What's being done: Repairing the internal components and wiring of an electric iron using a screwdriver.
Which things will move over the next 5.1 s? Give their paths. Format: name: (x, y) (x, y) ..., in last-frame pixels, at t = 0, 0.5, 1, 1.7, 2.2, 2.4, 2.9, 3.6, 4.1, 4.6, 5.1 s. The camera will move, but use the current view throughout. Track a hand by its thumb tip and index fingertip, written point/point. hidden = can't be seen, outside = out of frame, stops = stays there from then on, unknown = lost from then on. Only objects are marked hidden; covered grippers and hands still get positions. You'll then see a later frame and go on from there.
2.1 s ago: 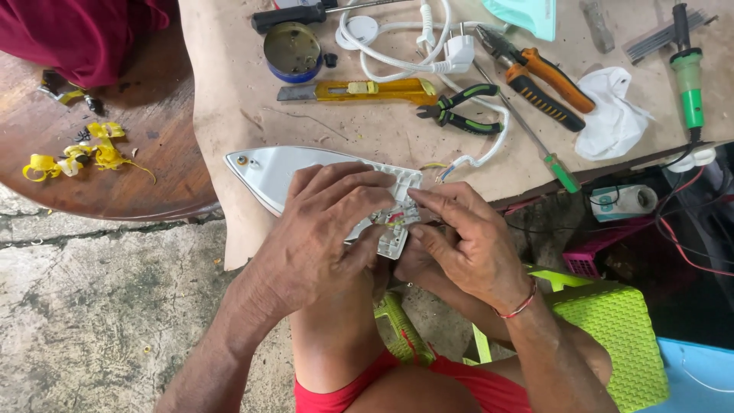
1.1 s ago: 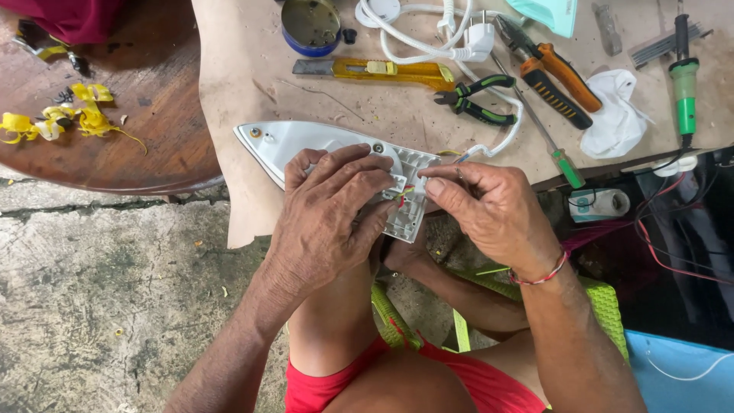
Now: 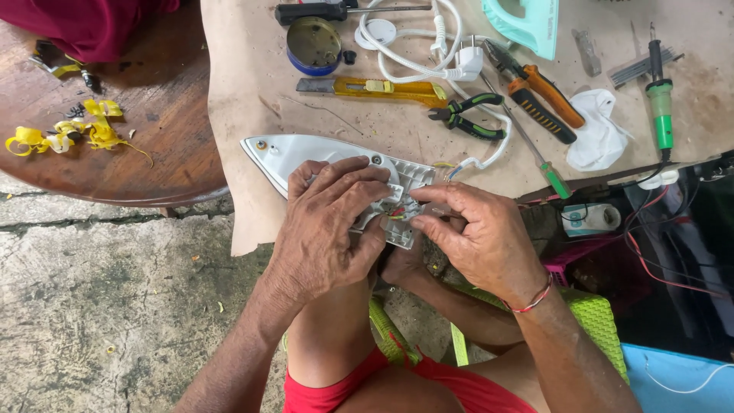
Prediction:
small thin metal tool: hidden (445, 221) (444, 223) (434, 231) (426, 237) hidden hidden hidden (404, 226) (435, 220) (453, 238)
left hand: (379, 220)/(389, 195) (391, 216)/(388, 190) (394, 211)/(386, 191) (381, 217)/(388, 188) (384, 205)/(388, 190) (382, 206)/(388, 188) (375, 209)/(388, 186) (370, 211)/(386, 188) (371, 212)/(386, 187) (397, 212)/(387, 189) (395, 214)/(388, 186)
right hand: (414, 222)/(412, 196) (425, 232)/(428, 212) (424, 231)/(434, 211) (435, 217)/(403, 204) (414, 211)/(407, 216) (416, 206)/(411, 210) (412, 207)/(403, 208) (391, 216)/(418, 219) (409, 201)/(426, 217) (426, 227)/(422, 196) (434, 223)/(426, 208)

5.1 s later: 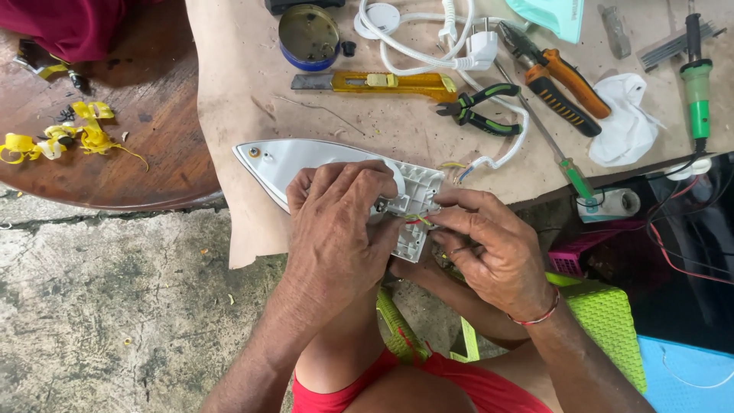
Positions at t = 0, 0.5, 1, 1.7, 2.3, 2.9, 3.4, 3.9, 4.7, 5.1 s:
white electric iron body: (339, 187) (340, 187) (340, 188) (338, 193) (356, 176) (348, 170) stops
small thin metal tool: (461, 248) (446, 252) (431, 256) (468, 212) (458, 225) (448, 237) (461, 211) (472, 211) (456, 204) (462, 209)
left hand: (398, 224)/(389, 195) (399, 222)/(392, 192) (382, 231)/(389, 198) (412, 215)/(413, 195) (405, 185)/(421, 182) (405, 185)/(417, 184) (399, 187)/(424, 189) (404, 186)/(416, 193) (402, 194)/(411, 199) (410, 197)/(422, 196)
right hand: (441, 231)/(432, 215) (434, 232)/(425, 208) (438, 247)/(409, 218) (423, 213)/(430, 183) (455, 241)/(424, 201) (437, 243)/(401, 202) (433, 227)/(402, 209) (440, 236)/(393, 200) (436, 211)/(430, 179) (437, 205)/(431, 173)

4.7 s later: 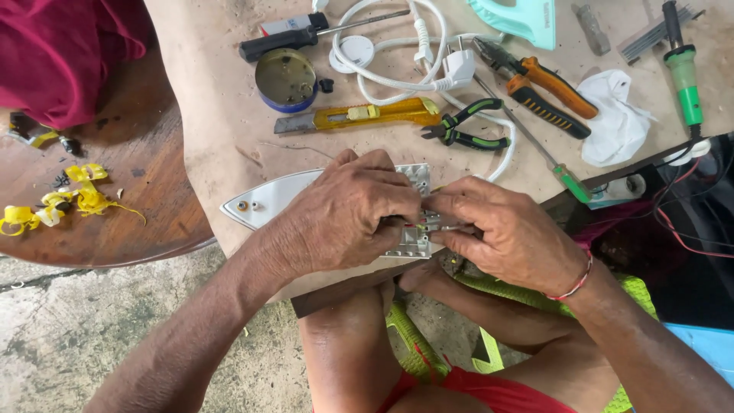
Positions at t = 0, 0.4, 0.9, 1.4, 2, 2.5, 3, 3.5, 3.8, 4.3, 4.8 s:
small thin metal tool: (452, 228) (458, 234) (461, 243) (458, 239) (471, 237) (463, 230) (470, 205) (463, 197) (459, 218) (465, 226) (456, 218)
left hand: (395, 227)/(404, 233) (403, 231)/(415, 228) (407, 221)/(406, 221) (420, 221)/(408, 219) (411, 221)/(407, 223) (401, 228)/(402, 213) (403, 221)/(401, 211) (406, 220)/(404, 203) (404, 225)/(405, 199) (399, 220)/(412, 202) (379, 224)/(406, 205)
right hand: (432, 238)/(422, 206) (433, 232)/(423, 201) (434, 234)/(419, 210) (430, 232)/(418, 209) (434, 227)/(427, 206) (429, 224)/(422, 210) (427, 214)/(421, 199) (427, 213)/(417, 195) (435, 220)/(419, 200) (427, 225)/(420, 202) (423, 226)/(414, 210)

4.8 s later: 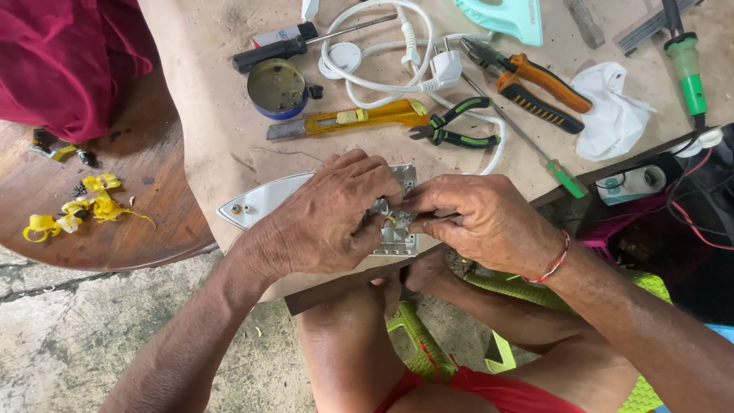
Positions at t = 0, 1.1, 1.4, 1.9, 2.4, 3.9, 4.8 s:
white electric iron body: (323, 211) (326, 211) (328, 210) (338, 211) (340, 211) (337, 211) (334, 213)
small thin metal tool: (442, 218) (436, 233) (452, 230) (420, 207) (419, 197) hidden hidden
left hand: (365, 226)/(390, 207) (400, 240)/(396, 200) (397, 223)/(403, 197) (387, 225)/(392, 201) (396, 226)/(400, 192) (391, 224)/(408, 211) (405, 224)/(406, 211)
right hand: (410, 227)/(400, 212) (414, 222)/(399, 209) (429, 219)/(406, 204) (414, 206)/(400, 206) (412, 207)/(395, 199) (420, 223)/(408, 214) (411, 232)/(409, 189)

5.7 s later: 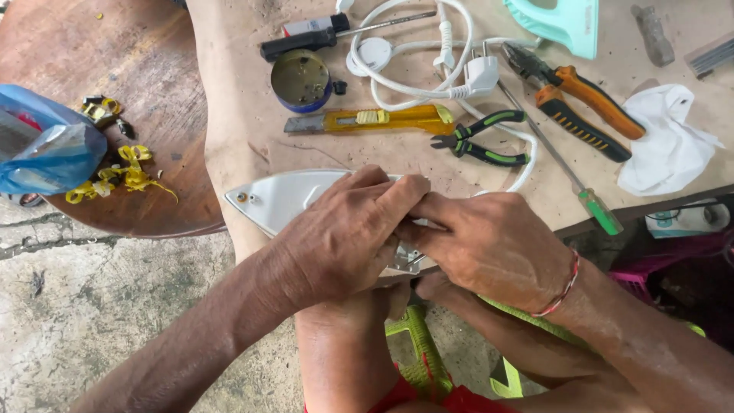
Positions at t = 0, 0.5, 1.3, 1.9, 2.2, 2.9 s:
white electric iron body: (330, 213) (329, 217) (334, 212) (330, 215) (333, 217) (352, 227)
small thin metal tool: hidden (446, 244) (431, 270) (510, 100) (510, 111) (517, 148)
left hand: (394, 234)/(415, 202) (398, 232)/(414, 186) (384, 244)/(417, 197) (394, 234)/(394, 233) (408, 233)/(394, 236) (407, 242)/(415, 207)
right hand: (425, 245)/(403, 234) (415, 237)/(419, 199) (411, 235)/(401, 227) (522, 135)/(520, 116) (510, 126)/(513, 87) (569, 204)/(584, 176)

